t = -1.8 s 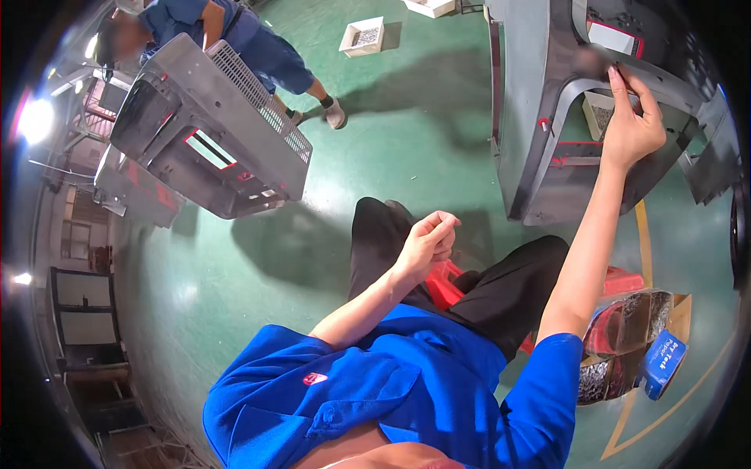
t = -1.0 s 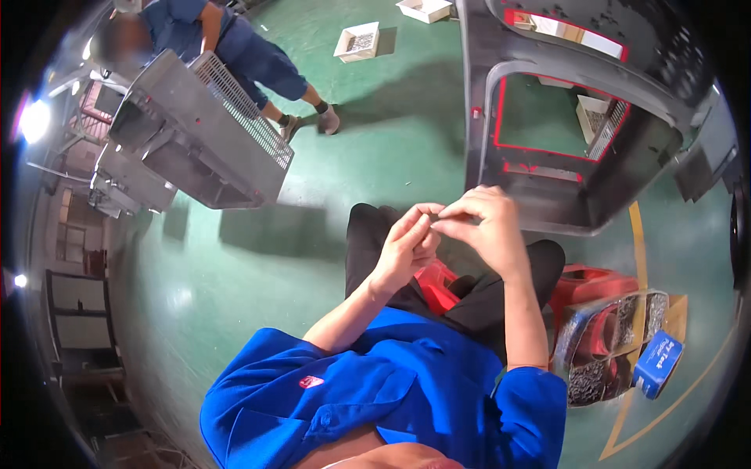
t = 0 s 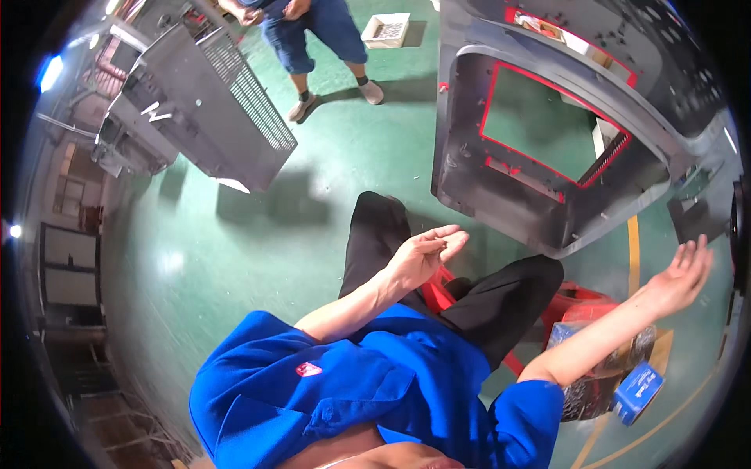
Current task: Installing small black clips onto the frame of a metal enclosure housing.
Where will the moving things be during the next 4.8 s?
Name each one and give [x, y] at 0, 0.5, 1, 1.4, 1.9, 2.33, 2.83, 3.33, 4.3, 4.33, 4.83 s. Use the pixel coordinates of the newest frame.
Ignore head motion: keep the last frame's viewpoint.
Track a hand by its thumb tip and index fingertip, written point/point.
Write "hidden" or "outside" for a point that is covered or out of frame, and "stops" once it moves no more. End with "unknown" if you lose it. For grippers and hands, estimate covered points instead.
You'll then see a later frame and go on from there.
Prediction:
handful of small black clips: [432, 250] [451, 250] [472, 250] [472, 257] [468, 258] [470, 257] [469, 266] [474, 287] hidden hidden hidden
gray metal enclosure housing: [563, 106] [563, 106] [563, 106] [563, 106] [563, 106] [563, 106] [563, 106] [563, 106] [448, 105] stops
small black clip: hidden hidden [475, 245] [585, 211] [631, 116] [618, 106] [596, 84] hidden hidden hidden hidden
small black clip: hidden hidden hidden hidden hidden hidden hidden [491, 272] [574, 153] [587, 138] [600, 36]
left hand: [443, 239]/[456, 228] [463, 228]/[477, 224] [470, 236]/[483, 235] [474, 241]/[486, 242] [472, 243]/[483, 242] [474, 243]/[485, 241] [472, 253]/[485, 252] [489, 266]/[497, 277] [476, 243]/[481, 233] [474, 240]/[478, 229] [476, 244]/[471, 226]
right hand: [702, 259]/[703, 245] [467, 259]/[467, 248] [471, 260]/[471, 256] [594, 208]/[599, 201] [636, 122]/[643, 126] [620, 108]/[628, 110] [597, 91]/[608, 89] [494, 277]/[496, 267] [576, 176]/[578, 170] [588, 157]/[591, 151] [609, 43]/[608, 36]

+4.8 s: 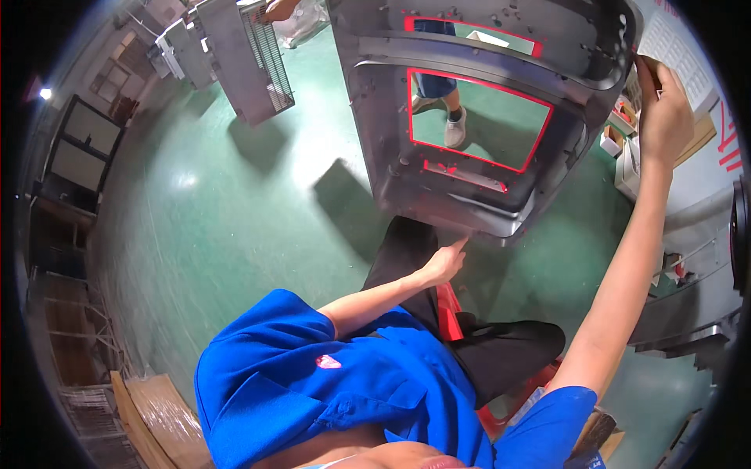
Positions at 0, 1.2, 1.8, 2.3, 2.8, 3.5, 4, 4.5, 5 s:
handful of small black clips: hidden hidden hidden hidden [478, 295] [485, 314] [488, 318] [506, 319] [528, 320]
gray metal enclosure housing: [481, 94] [473, 150] [473, 150] [484, 127] [492, 146] stops
small black clip: hidden hidden [505, 289] [588, 307] [661, 320] [712, 337] [719, 309] [717, 269] hidden
left hand: [463, 257]/[464, 237] [480, 281]/[481, 287] [505, 285]/[500, 298] [496, 254]/[496, 235] [483, 289]/[489, 280] [492, 303]/[495, 306] [494, 306]/[498, 310] [507, 306]/[512, 309] [543, 308]/[544, 312]

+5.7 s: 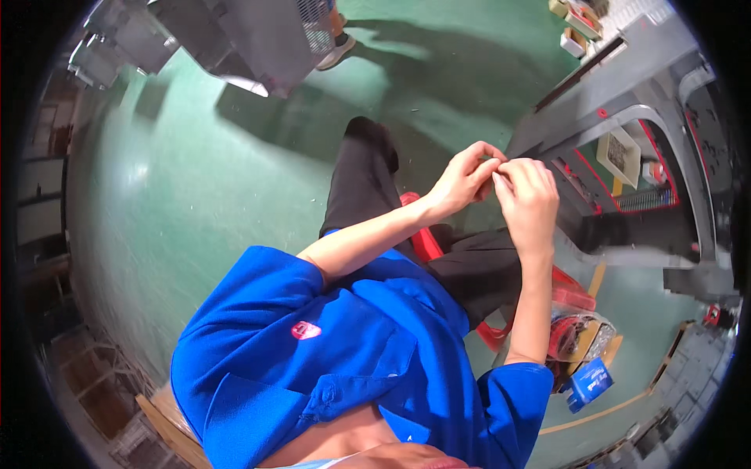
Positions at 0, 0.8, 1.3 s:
small black clip: [499, 169] [585, 83] [587, 74]
left hand: [499, 161]/[502, 164] [474, 168]/[490, 160] [469, 160]/[481, 162]
right hand: [501, 177]/[508, 175] [586, 90]/[587, 86] [591, 80]/[591, 73]

